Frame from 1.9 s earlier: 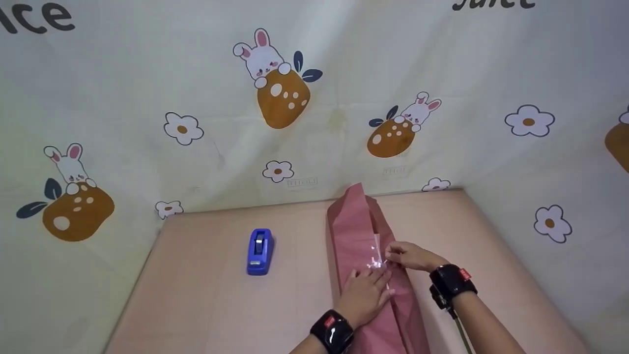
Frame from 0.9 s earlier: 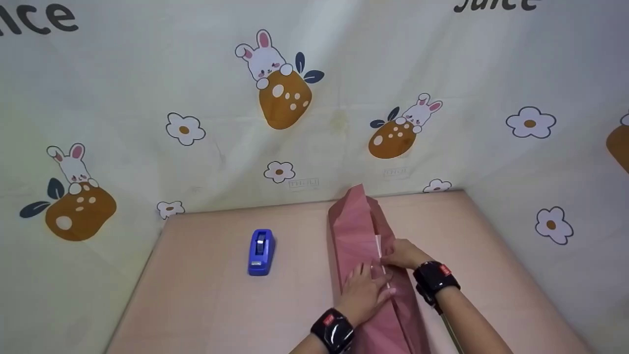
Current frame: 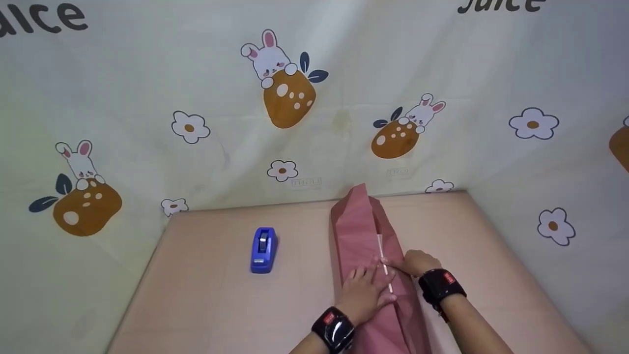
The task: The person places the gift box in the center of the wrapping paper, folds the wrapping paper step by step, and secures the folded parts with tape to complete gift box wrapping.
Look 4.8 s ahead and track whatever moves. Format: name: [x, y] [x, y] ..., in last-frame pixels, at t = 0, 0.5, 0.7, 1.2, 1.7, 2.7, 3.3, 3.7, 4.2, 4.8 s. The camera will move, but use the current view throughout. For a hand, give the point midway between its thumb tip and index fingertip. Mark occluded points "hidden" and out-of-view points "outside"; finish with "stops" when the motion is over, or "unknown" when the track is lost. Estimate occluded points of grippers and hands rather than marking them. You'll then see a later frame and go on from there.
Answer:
left hand: [392, 287] [384, 295] [374, 295] [343, 295] [348, 307] [347, 321] [363, 322] [379, 325] [364, 333] [363, 328]
right hand: [391, 269] [392, 269] [394, 271] [403, 289] [405, 301] [403, 318] [399, 324] [394, 325] [397, 321] [389, 334]

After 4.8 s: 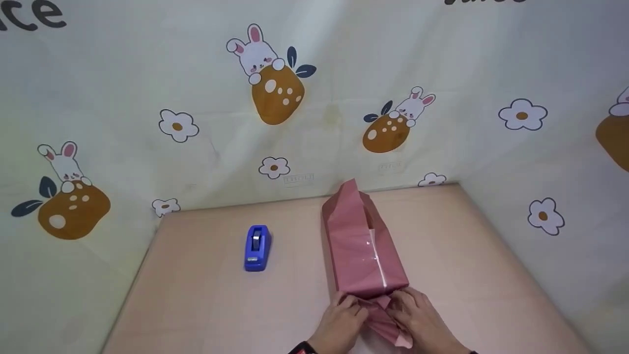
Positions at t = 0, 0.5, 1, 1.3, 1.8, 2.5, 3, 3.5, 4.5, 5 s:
left hand: [357, 322] [355, 310] [343, 297] [342, 291] [346, 296] [354, 291] [355, 293] [357, 286] [354, 276] [353, 275]
right hand: [383, 328] [386, 303] [388, 296] [385, 296] [386, 295] [395, 283] [387, 284] [382, 281] [380, 273] [379, 270]

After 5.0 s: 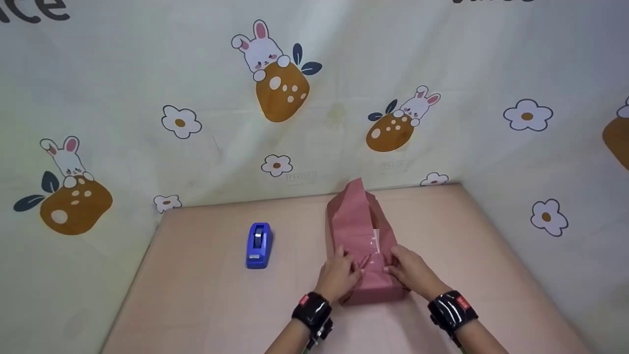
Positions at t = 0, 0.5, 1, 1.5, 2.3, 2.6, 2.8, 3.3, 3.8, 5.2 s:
left hand: [355, 274] [353, 267] [374, 277] [369, 273] [358, 271] [347, 274] [339, 280] [290, 273] [248, 259] [249, 261]
right hand: [382, 269] [372, 278] stops

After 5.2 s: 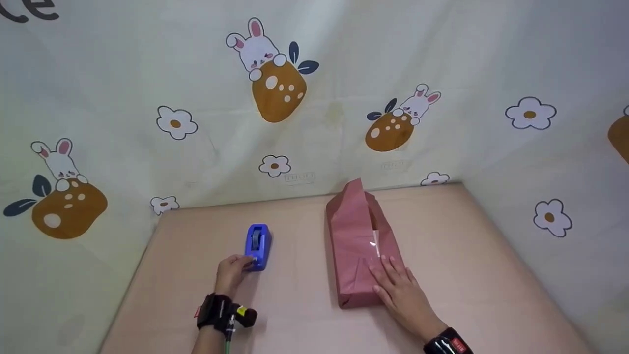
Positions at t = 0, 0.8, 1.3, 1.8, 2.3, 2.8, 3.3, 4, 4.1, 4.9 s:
piece of clear tape: [254, 259] [252, 267] [253, 272] [250, 269] [250, 269] [251, 273] [259, 272] [350, 269] [359, 269] [366, 266]
left hand: [247, 263] [247, 277] [249, 277] [250, 276] [250, 276] [249, 278] [257, 274] [344, 273] [352, 274] [364, 281]
right hand: [369, 280] [369, 280] [369, 280] [370, 280] [370, 280] [370, 281] [369, 280] [370, 280] [370, 280] [379, 270]

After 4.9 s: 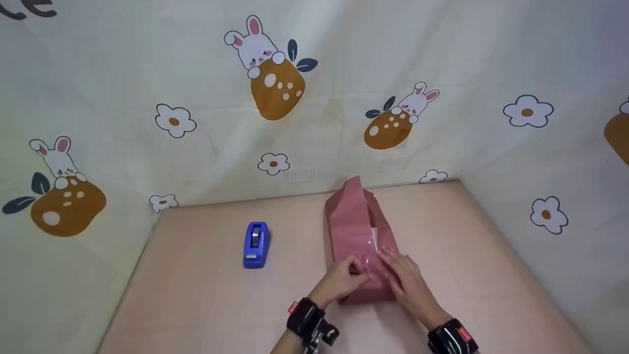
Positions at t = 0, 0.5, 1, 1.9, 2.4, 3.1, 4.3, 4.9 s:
right hand: [377, 266] [381, 275] [383, 273] [368, 264] [367, 263] [368, 261] [369, 256] [374, 267]

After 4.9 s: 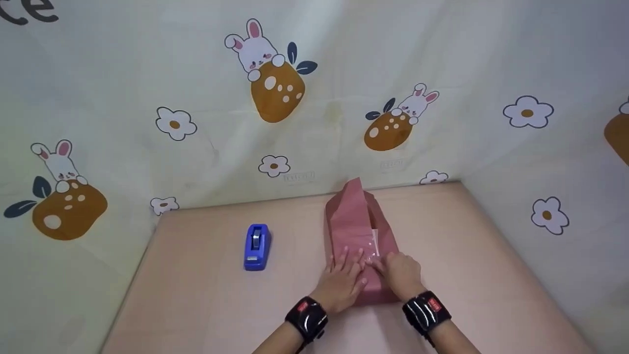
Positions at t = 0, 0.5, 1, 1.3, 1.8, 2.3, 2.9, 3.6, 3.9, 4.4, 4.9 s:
gift box in pink wrapping paper: [365, 250] [365, 251] [365, 256] [364, 262] [368, 265] [360, 273] [341, 278] [346, 278] [346, 278] [348, 271] [349, 271]
left hand: [360, 273] [352, 275] [321, 271] [316, 273] [320, 267] [308, 257] [298, 239] [314, 266] [316, 283] [317, 270] [319, 293]
right hand: [375, 269] [394, 267] [378, 290] [359, 308] [358, 307] [380, 296] [372, 272] [360, 269] [359, 274] [362, 266] [365, 281]

